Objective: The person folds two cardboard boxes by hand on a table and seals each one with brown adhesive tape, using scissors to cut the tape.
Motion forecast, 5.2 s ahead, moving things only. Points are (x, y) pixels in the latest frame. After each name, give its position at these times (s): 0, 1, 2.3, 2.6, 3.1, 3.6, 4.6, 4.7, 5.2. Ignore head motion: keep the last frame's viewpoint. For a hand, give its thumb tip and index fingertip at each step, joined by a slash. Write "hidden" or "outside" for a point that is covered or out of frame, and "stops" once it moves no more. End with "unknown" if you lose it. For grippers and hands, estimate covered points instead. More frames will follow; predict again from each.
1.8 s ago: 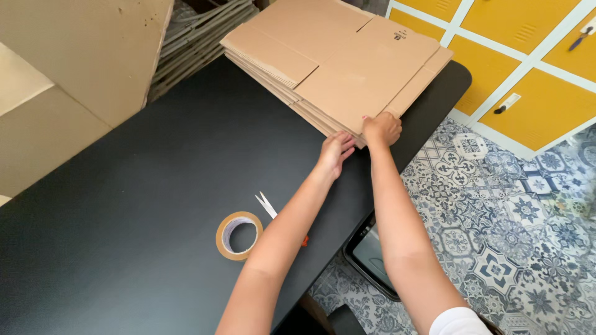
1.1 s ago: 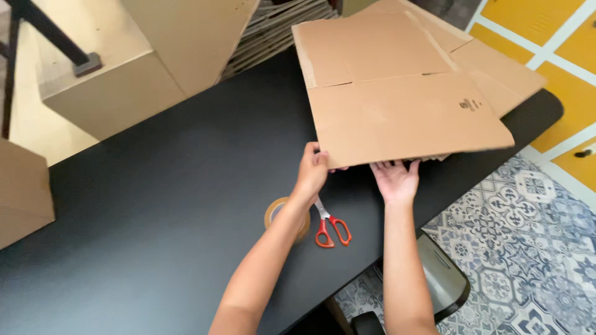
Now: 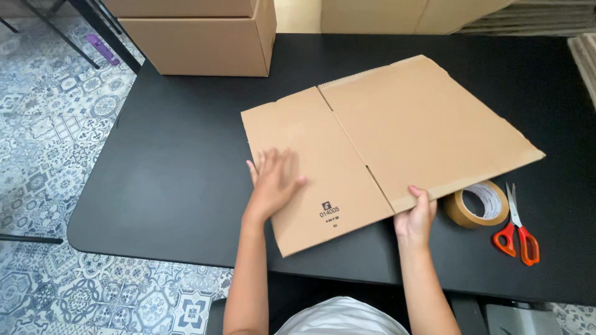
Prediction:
brown cardboard box: (372, 149) (336, 172) (372, 176) (369, 171) (371, 170) (376, 169) (398, 152) (401, 152) (477, 143)
left hand: (307, 180)/(292, 152) (279, 251)/(287, 195) (316, 249)/(307, 193) (318, 245)/(305, 193) (317, 246)/(310, 198) (319, 246)/(311, 197) (331, 222)/(330, 204) (334, 221)/(336, 204) (346, 231)/(341, 209)
right hand: (412, 186)/(425, 176) (315, 250)/(313, 251) (496, 248)/(494, 242) (487, 238)/(509, 229) (491, 237)/(508, 232) (493, 238)/(510, 229) (503, 227)/(522, 214) (506, 228)/(521, 215) (542, 228)/outside

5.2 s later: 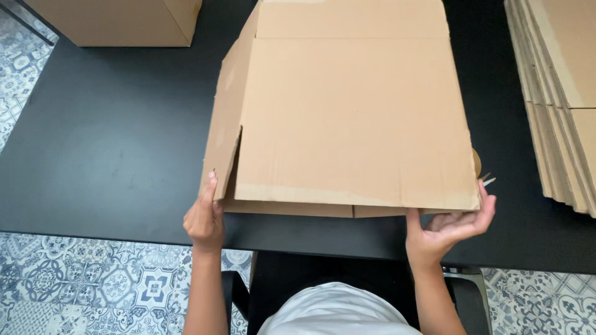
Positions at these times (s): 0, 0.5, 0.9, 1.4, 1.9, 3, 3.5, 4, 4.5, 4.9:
brown cardboard box: (340, 107) (348, 115) (316, 94) (347, 92) (333, 95) (337, 82) (324, 80) (333, 100) (330, 92) (329, 97)
left hand: (216, 201)/(218, 180) (229, 157)/(210, 150) (277, 157)/(268, 154) (247, 96)/(241, 80) (191, 103)/(226, 90) (268, 133)/(246, 74) (251, 164)/(232, 162) (267, 210)/(246, 200) (218, 204)/(211, 114) (231, 144)/(191, 99)
right hand: (409, 193)/(494, 198) (446, 159)/(483, 160) (442, 145)/(446, 143) (461, 156)/(468, 150) (488, 143)/(473, 101) (402, 121)/(452, 73) (413, 156)/(427, 160) (406, 211)/(400, 214) (499, 202)/(459, 103) (416, 151)/(463, 96)

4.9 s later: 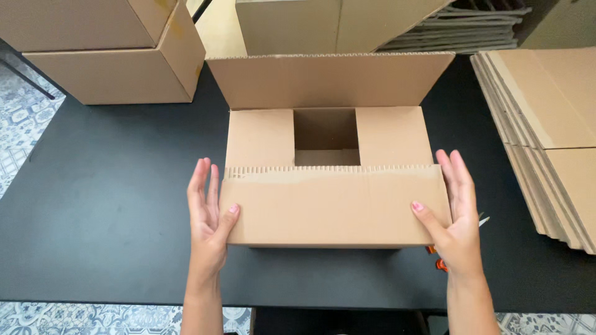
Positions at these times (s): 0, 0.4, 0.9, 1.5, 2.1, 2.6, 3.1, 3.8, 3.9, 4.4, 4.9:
brown cardboard box: (329, 158) (328, 159) (330, 164) (324, 165) (327, 170) (331, 172) (332, 174) (335, 176) (336, 177) (350, 180) (347, 181)
roll of brown tape: (453, 210) (453, 210) (453, 210) (453, 210) (453, 210) (446, 208) (462, 170) (400, 151) (389, 151) (343, 158) (347, 156)
left hand: (237, 204)/(199, 164) (240, 194)/(217, 151) (269, 102)/(265, 72) (269, 158)/(272, 135) (272, 168)/(276, 145) (278, 171)/(284, 152) (276, 172)/(282, 153) (279, 172)/(292, 154) (282, 175)/(297, 156) (300, 174)/(300, 158) (317, 187)/(298, 118)
right hand: (413, 204)/(450, 154) (413, 197)/(417, 164) (417, 194)/(437, 160) (401, 183)/(426, 148) (430, 181)/(435, 161) (449, 210)/(445, 244) (488, 179)/(494, 188) (435, 128)/(442, 119) (418, 131)/(423, 120) (358, 132)/(360, 146) (359, 131)/(361, 141)

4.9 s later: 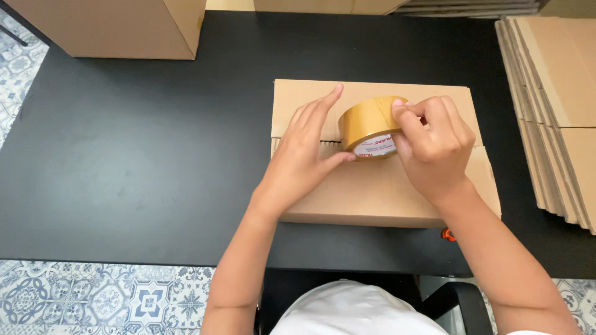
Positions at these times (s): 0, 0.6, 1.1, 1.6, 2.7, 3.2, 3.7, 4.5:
left hand: (352, 161)/(342, 88) (358, 152)/(357, 89) (355, 146)/(353, 94) (363, 164)/(363, 98) (344, 135)/(366, 131) (353, 133)/(368, 128) (353, 135)/(368, 130) (349, 147)/(354, 135)

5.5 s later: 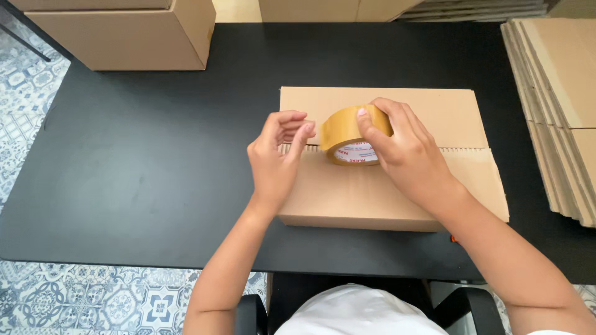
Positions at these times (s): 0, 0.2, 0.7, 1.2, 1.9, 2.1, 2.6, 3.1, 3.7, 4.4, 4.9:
roll of brown tape: (357, 135) (352, 136) (346, 137) (356, 134) (371, 129) (372, 130) (375, 130) (370, 132) (373, 132) (376, 130) (378, 126)
left hand: (306, 125)/(303, 116) (296, 125)/(289, 120) (310, 130)/(310, 143) (292, 128)/(286, 141) (237, 145)/(236, 153) (239, 146)/(237, 155) (272, 155)/(270, 161) (281, 170)/(281, 172) (290, 166)/(265, 121) (285, 168)/(261, 139) (300, 148)/(264, 88)
right hand: (377, 126)/(364, 121) (370, 125)/(356, 123) (365, 130)/(344, 125) (379, 141)/(363, 95) (402, 126)/(361, 101) (405, 127)/(362, 102) (406, 129)/(361, 101) (405, 132)/(362, 105) (410, 134)/(366, 104) (412, 134)/(370, 101) (414, 118)/(366, 101)

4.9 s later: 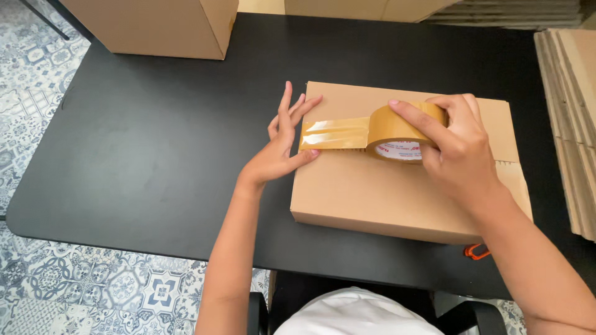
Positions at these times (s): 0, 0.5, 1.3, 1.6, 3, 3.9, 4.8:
brown cardboard box: (408, 162) (413, 158) (410, 161) (410, 161) (393, 156) (403, 107) (394, 122)
roll of brown tape: (405, 133) (465, 135) (570, 173) (565, 174) (535, 189) (396, 223) (379, 224)
orange-handled scissors: (477, 250) (477, 250) (477, 250) (477, 250) (477, 250) (477, 250) (491, 222)
left hand: (321, 150)/(290, 85) (319, 156)/(306, 87) (324, 155)/(316, 87) (326, 156)/(318, 89) (538, 230)/(496, 142) (373, 202)/(396, 187) (379, 215)/(368, 223)
right hand: (444, 128)/(396, 107) (505, 136)/(460, 99) outside/(572, 133) outside/(564, 134) (558, 202)/(538, 154) (380, 251)/(390, 217) (467, 226)/(492, 229)

